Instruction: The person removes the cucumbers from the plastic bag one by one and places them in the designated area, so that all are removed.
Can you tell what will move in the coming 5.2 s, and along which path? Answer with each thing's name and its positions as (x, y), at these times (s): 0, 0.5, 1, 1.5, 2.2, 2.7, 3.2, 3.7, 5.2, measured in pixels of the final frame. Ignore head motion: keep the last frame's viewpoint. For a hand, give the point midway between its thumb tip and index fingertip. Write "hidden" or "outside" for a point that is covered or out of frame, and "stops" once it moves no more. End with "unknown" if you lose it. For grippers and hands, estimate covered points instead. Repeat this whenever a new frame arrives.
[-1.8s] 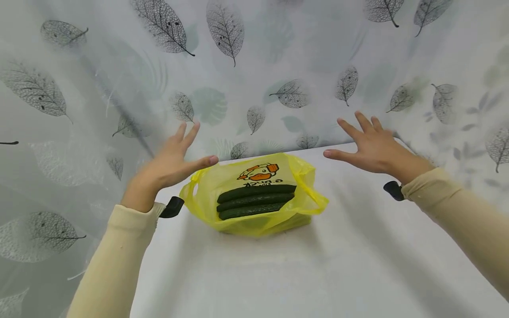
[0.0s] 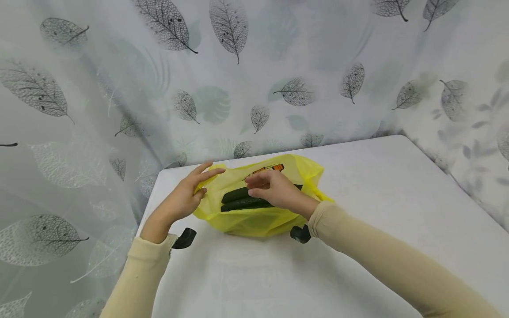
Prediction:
long green cucumber: (251, 205) (251, 205) (251, 205) (256, 208) (257, 208) (258, 209) (257, 211) (256, 209) (246, 158)
left hand: (216, 181) (214, 184) (216, 190) (213, 183) (214, 187) (213, 188) (214, 190) (213, 191) (210, 188)
right hand: (249, 188) (258, 199) (262, 205) (266, 209) (270, 209) (269, 209) (265, 213) (264, 209) (257, 168)

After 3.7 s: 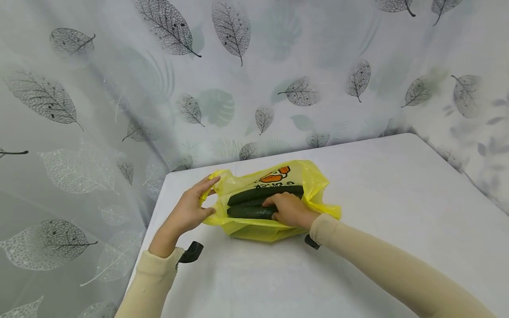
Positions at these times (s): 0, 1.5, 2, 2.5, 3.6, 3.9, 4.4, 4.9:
long green cucumber: (261, 212) (247, 159) (280, 105) (304, 108) (365, 169) (373, 176) (377, 184) (377, 188)
right hand: (270, 211) (261, 170) (292, 126) (325, 123) (366, 169) (372, 177) (374, 185) (376, 188)

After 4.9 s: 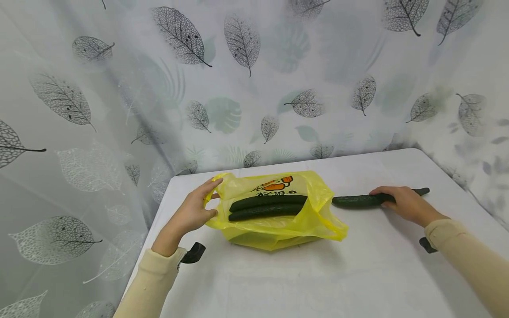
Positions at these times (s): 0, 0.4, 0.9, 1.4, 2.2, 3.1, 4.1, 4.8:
right hand: (379, 200) (379, 200) (372, 198) (360, 184) (294, 183) (261, 185) (263, 223) (266, 232)

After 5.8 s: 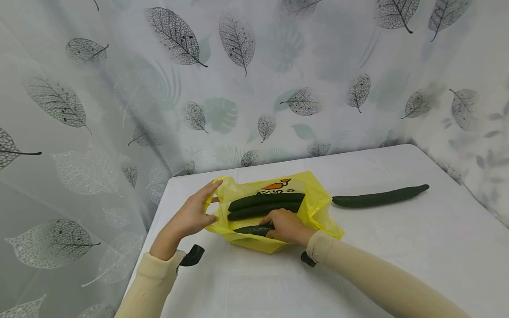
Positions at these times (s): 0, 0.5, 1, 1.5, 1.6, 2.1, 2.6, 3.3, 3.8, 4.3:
long green cucumber: (265, 231) (265, 223) (262, 214) (265, 193) (266, 188) (285, 163) (319, 139) (329, 140) (337, 166) (364, 184)
right hand: (264, 230) (266, 223) (266, 216) (265, 196) (267, 190) (283, 162) (306, 141) (331, 154) (351, 177) (377, 193)

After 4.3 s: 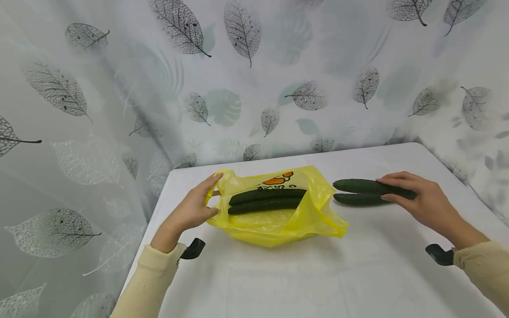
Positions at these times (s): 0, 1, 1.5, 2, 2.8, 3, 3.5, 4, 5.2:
long green cucumber: (377, 187) (393, 212) (389, 212) (388, 213) (395, 218) stops
right hand: (383, 192) (383, 214) (380, 214) (382, 213) (344, 188) (321, 186) (274, 185) (261, 181) (260, 204)

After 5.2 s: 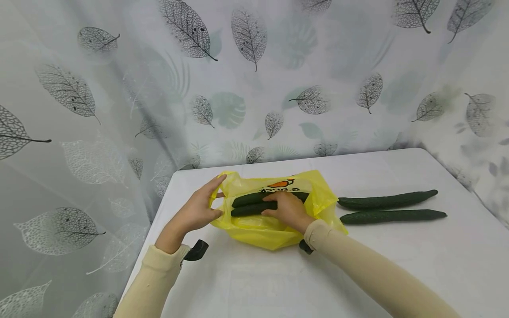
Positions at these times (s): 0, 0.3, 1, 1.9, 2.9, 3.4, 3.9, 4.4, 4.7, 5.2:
long green cucumber: (266, 208) (266, 208) (266, 210) (265, 208) (263, 201) (284, 178) (318, 151) (353, 143) (365, 155) (380, 187)
right hand: (264, 207) (265, 209) (268, 211) (273, 207) (271, 203) (289, 182) (319, 159) (351, 153) (367, 162) (389, 190)

